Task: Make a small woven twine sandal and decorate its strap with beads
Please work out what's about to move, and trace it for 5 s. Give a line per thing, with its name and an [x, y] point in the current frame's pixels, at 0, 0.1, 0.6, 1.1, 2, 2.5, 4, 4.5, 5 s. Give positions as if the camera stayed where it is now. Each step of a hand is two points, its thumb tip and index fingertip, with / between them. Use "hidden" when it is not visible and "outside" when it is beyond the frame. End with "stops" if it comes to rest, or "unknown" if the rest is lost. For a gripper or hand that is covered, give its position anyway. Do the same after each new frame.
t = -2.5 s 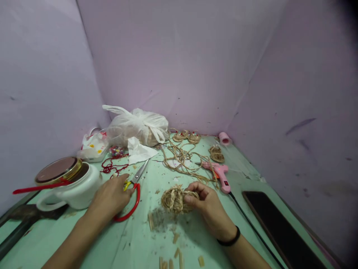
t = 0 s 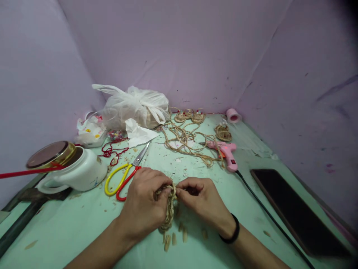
woven twine sandal: [169, 208] [169, 208] [171, 203] [175, 200] [161, 177] stops
pink hot glue gun: [226, 152] [226, 152] [226, 152] [226, 152] [226, 148] [260, 139] [194, 178] [195, 176] [192, 177]
left hand: [168, 186]/[174, 186] [168, 187]/[172, 188] [161, 171]/[165, 169] [171, 184]/[171, 188] [156, 172]/[152, 169] [155, 172]/[154, 173] [155, 171]/[155, 177] [154, 171]/[155, 175] [155, 169]/[155, 173]
right hand: [177, 191]/[173, 195] [176, 192]/[173, 196] [177, 189]/[177, 192] [179, 181]/[179, 184] [226, 150]/[231, 155] [243, 151]/[252, 143] [198, 191]/[189, 169] [199, 190]/[192, 166] [198, 188]/[188, 173]

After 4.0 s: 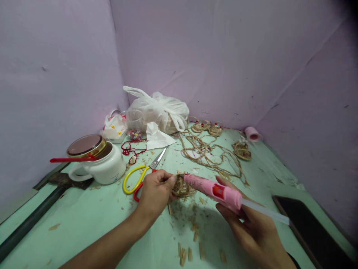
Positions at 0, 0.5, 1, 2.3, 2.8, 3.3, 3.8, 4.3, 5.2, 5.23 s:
woven twine sandal: [182, 187] [183, 185] [183, 185] [184, 185] [183, 184] [184, 183] [188, 195] [195, 202] [197, 195] [198, 195]
pink hot glue gun: [218, 193] [220, 191] [216, 191] [215, 190] [213, 191] [240, 180] [247, 170] stops
left hand: [178, 178]/[177, 183] [176, 177]/[176, 181] [178, 176]/[176, 180] [178, 176]/[175, 180] [178, 176]/[174, 180] [175, 174]/[172, 177] [181, 180]/[176, 184] [192, 190]/[187, 192] [182, 197]/[184, 199] [184, 196]/[186, 197]
right hand: [222, 208]/[217, 183] [225, 207]/[220, 180] [223, 205]/[216, 187] [228, 202]/[217, 184] [229, 203]/[218, 183] [243, 194]/[242, 193] [247, 176]/[252, 176] [203, 217]/[197, 188] [209, 193]/[201, 178] [208, 193]/[200, 182]

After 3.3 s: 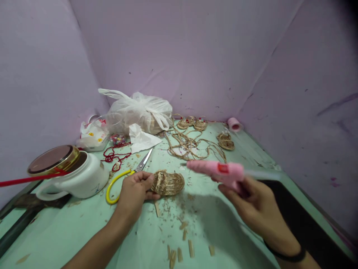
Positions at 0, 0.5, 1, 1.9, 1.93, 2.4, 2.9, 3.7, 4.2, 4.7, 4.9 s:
woven twine sandal: [168, 184] [173, 195] [180, 202] [180, 194] [182, 193] [181, 192] [184, 195] [176, 189] [178, 190] [180, 191] [182, 195]
pink hot glue gun: [223, 171] [230, 160] stops
left hand: [158, 176]/[156, 180] [163, 182]/[160, 186] [174, 190]/[171, 193] [165, 199]/[168, 200] [167, 198]/[171, 198] [171, 201]/[168, 204] [170, 203]/[171, 205] [170, 188]/[164, 191] [171, 197]/[173, 198] [164, 192]/[172, 191] [164, 201]/[175, 201]
right hand: [223, 186]/[222, 185] [228, 167]/[233, 166] [190, 215]/[180, 187] [193, 190]/[183, 177] [192, 190]/[183, 180] [192, 192]/[187, 191] [195, 194]/[186, 195] [193, 196]/[191, 195] [196, 193]/[195, 197] [197, 191]/[191, 189] [200, 196]/[190, 198]

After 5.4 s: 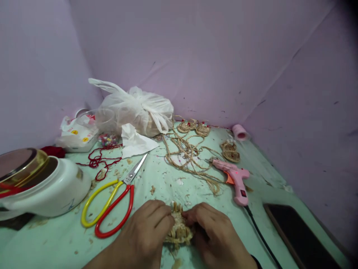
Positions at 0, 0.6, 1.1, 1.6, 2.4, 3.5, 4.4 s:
woven twine sandal: [178, 227] [177, 220] [179, 211] [182, 218] [181, 216] [184, 215] [180, 220]
left hand: [161, 230]/[178, 227] [164, 216]/[173, 222] [170, 217]/[167, 223] [175, 224]/[168, 223] [170, 215]/[168, 226] [174, 220]/[166, 223] [170, 229]/[176, 208]
right hand: [201, 231]/[189, 231] [198, 225]/[189, 228] [194, 213]/[189, 208] [198, 217]/[187, 213] [197, 217]/[189, 219] [194, 212]/[188, 208] [190, 214]/[188, 211]

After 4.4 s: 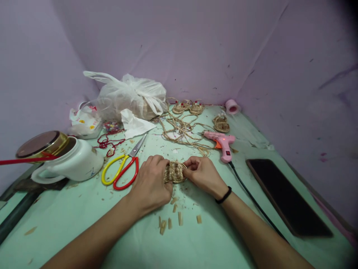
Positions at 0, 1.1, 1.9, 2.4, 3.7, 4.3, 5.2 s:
woven twine sandal: [174, 173] [165, 178] [170, 179] [171, 178] [178, 176] [179, 180] [180, 183]
left hand: [167, 180]/[172, 167] [167, 188]/[169, 175] [127, 142]/[130, 140] [166, 177]/[162, 170] [177, 181]/[169, 177] [184, 196]/[170, 176] [164, 174]/[165, 177]
right hand: [184, 171]/[182, 170] [167, 180]/[164, 183] [204, 151]/[205, 140] [187, 173]/[192, 185] [187, 168]/[186, 161] [192, 163]/[186, 158] [196, 165]/[190, 150]

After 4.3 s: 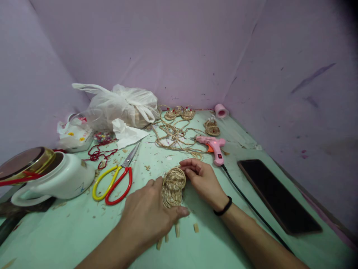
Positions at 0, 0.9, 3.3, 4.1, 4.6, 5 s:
woven twine sandal: [173, 188] [174, 191] [174, 191] [177, 194] [178, 196] [178, 196]
left hand: [179, 205]/[164, 185] [158, 184]/[159, 186] [156, 200]/[150, 223] [172, 189]/[177, 176] [174, 185]/[179, 179] [174, 184]/[179, 179]
right hand: [185, 170]/[180, 165] [190, 171]/[183, 157] [218, 172]/[224, 198] [179, 188]/[175, 175] [180, 183]/[175, 177] [179, 182]/[177, 180]

